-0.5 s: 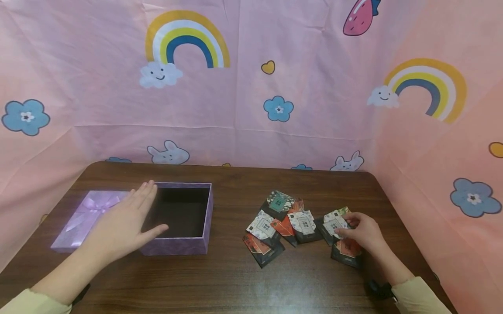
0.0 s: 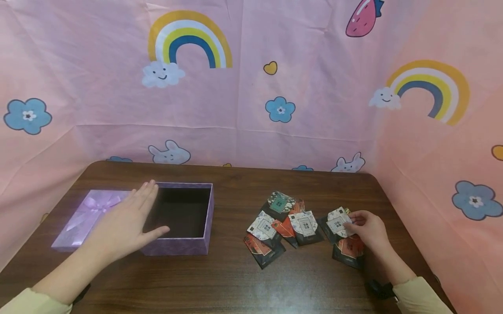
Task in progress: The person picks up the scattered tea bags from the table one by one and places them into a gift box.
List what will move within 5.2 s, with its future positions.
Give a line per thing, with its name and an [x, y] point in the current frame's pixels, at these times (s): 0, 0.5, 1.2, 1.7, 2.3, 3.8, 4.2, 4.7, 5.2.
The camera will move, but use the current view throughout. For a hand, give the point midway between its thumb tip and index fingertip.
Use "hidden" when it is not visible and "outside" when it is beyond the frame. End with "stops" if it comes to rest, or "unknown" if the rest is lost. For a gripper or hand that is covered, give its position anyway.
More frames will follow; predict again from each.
white and black tea bag: [336, 224] [337, 215] [307, 186] [265, 176] [213, 176] [177, 222] [185, 221] stops
right hand: [339, 221] [341, 207] [309, 177] [269, 164] [216, 163] [171, 210] [171, 202] [196, 184] [228, 176]

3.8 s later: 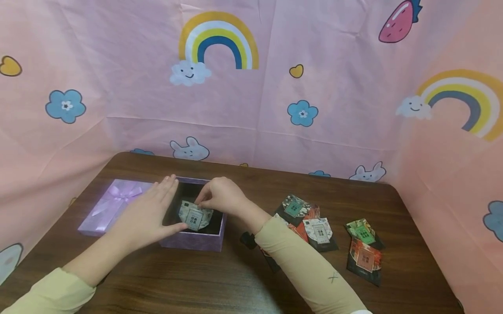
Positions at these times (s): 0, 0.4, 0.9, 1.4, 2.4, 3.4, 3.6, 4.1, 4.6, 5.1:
dark green patterned tea bag: [292, 208] [292, 208] [292, 208] [292, 208] [292, 208] [293, 208] [293, 209] [293, 209] [295, 205] [291, 194]
right hand: [189, 205] [190, 198] [215, 182] [246, 176] [288, 183] [294, 199] [294, 200] [295, 200] [297, 195] [293, 183]

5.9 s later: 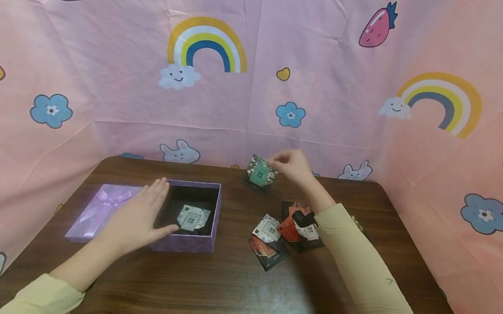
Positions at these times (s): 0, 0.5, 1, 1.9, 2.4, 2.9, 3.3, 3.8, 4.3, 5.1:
dark green patterned tea bag: [259, 174] [235, 170] [209, 178] [188, 209] [186, 216] [188, 220] [194, 220] stops
right hand: [261, 162] [238, 158] [213, 163] [188, 194] [185, 203] [186, 206] [185, 199] [201, 186] [230, 180] [269, 187]

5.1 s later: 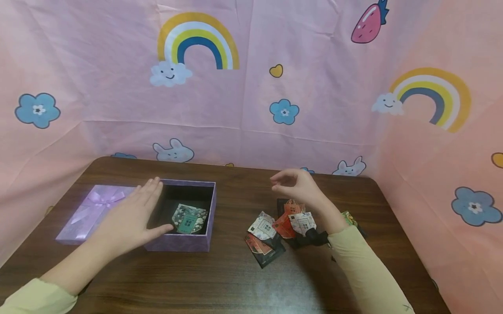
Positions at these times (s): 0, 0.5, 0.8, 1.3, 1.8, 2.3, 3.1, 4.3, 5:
white and black tea bag: [303, 225] [303, 225] [303, 225] [303, 225] [303, 225] [304, 226] [304, 226] [292, 205] [259, 185]
right hand: [264, 185] [286, 192] [293, 196] [298, 204] [297, 212] [296, 216] [295, 219] [290, 192] [259, 172]

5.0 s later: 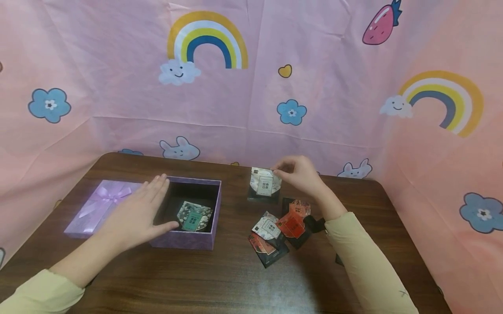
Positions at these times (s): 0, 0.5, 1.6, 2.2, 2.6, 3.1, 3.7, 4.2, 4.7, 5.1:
white and black tea bag: [265, 185] [237, 175] [191, 195] [190, 211] [192, 216] [195, 221] stops
right hand: [265, 172] [240, 162] [194, 180] [190, 197] [190, 201] [191, 200] [211, 191] [242, 189] [265, 193] [276, 200]

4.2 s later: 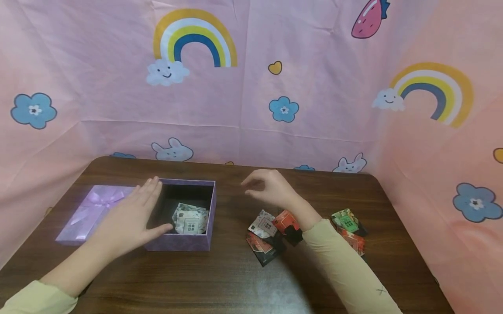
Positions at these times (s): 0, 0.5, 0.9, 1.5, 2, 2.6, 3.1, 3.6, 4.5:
orange and black tea bag: [288, 223] [288, 223] [288, 223] [288, 223] [288, 223] [288, 221] [290, 217] [290, 212] [264, 188]
right hand: [236, 189] [260, 192] [271, 199] [281, 210] [280, 212] [280, 212] [284, 208] [286, 198] [267, 176]

